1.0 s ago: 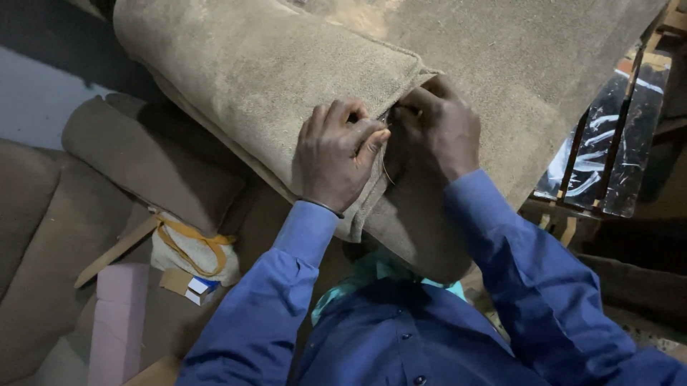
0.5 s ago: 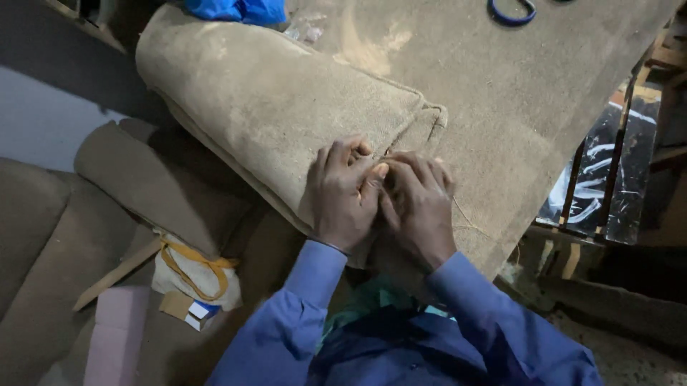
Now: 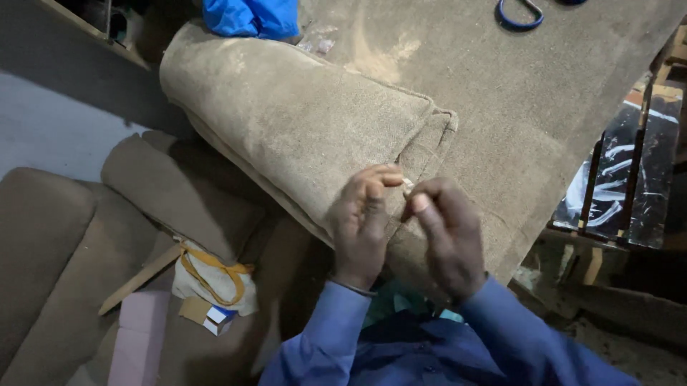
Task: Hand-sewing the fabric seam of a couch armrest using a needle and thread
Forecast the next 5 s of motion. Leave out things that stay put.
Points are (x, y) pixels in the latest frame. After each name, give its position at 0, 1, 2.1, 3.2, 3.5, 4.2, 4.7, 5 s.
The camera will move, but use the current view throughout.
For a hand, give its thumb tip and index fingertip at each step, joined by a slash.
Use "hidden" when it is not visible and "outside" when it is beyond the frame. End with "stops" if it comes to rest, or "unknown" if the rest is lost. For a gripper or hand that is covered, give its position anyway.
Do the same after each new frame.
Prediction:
sewing needle with beige thread: (407, 188) (413, 226) (484, 151) (459, 124) (461, 124) (445, 134) (433, 135) (432, 134)
left hand: (378, 178)/(403, 187) (488, 292)/(463, 321) (423, 206)/(402, 235) (412, 126)/(394, 127) (406, 123)/(395, 132) (381, 156)/(383, 150) stops
right hand: (424, 197)/(410, 201) (410, 221)/(414, 227) (495, 142)/(478, 134) (458, 125)/(462, 121) (462, 125)/(463, 123) (442, 134)/(445, 130) (432, 136)/(436, 133) (432, 134)/(436, 132)

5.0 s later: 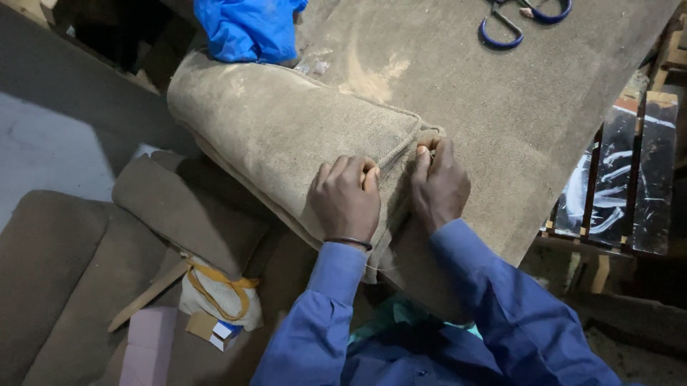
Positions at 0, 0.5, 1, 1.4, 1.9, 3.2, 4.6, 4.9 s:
sewing needle with beige thread: (422, 150) (410, 149) (399, 158) (391, 168) (374, 187) (370, 206) (426, 161) (418, 165)
left hand: (377, 174)/(371, 171) (376, 175)/(368, 172) (377, 176)/(368, 173) (375, 177)/(367, 174) (377, 207)/(367, 190) (350, 197)/(359, 206) unknown
right hand: (422, 150)/(426, 148) (411, 148)/(416, 146) (404, 155)/(408, 151) (402, 172)/(404, 160) (402, 154)/(402, 149) (383, 216)/(378, 212) (435, 158)/(429, 155) (429, 163)/(424, 161)

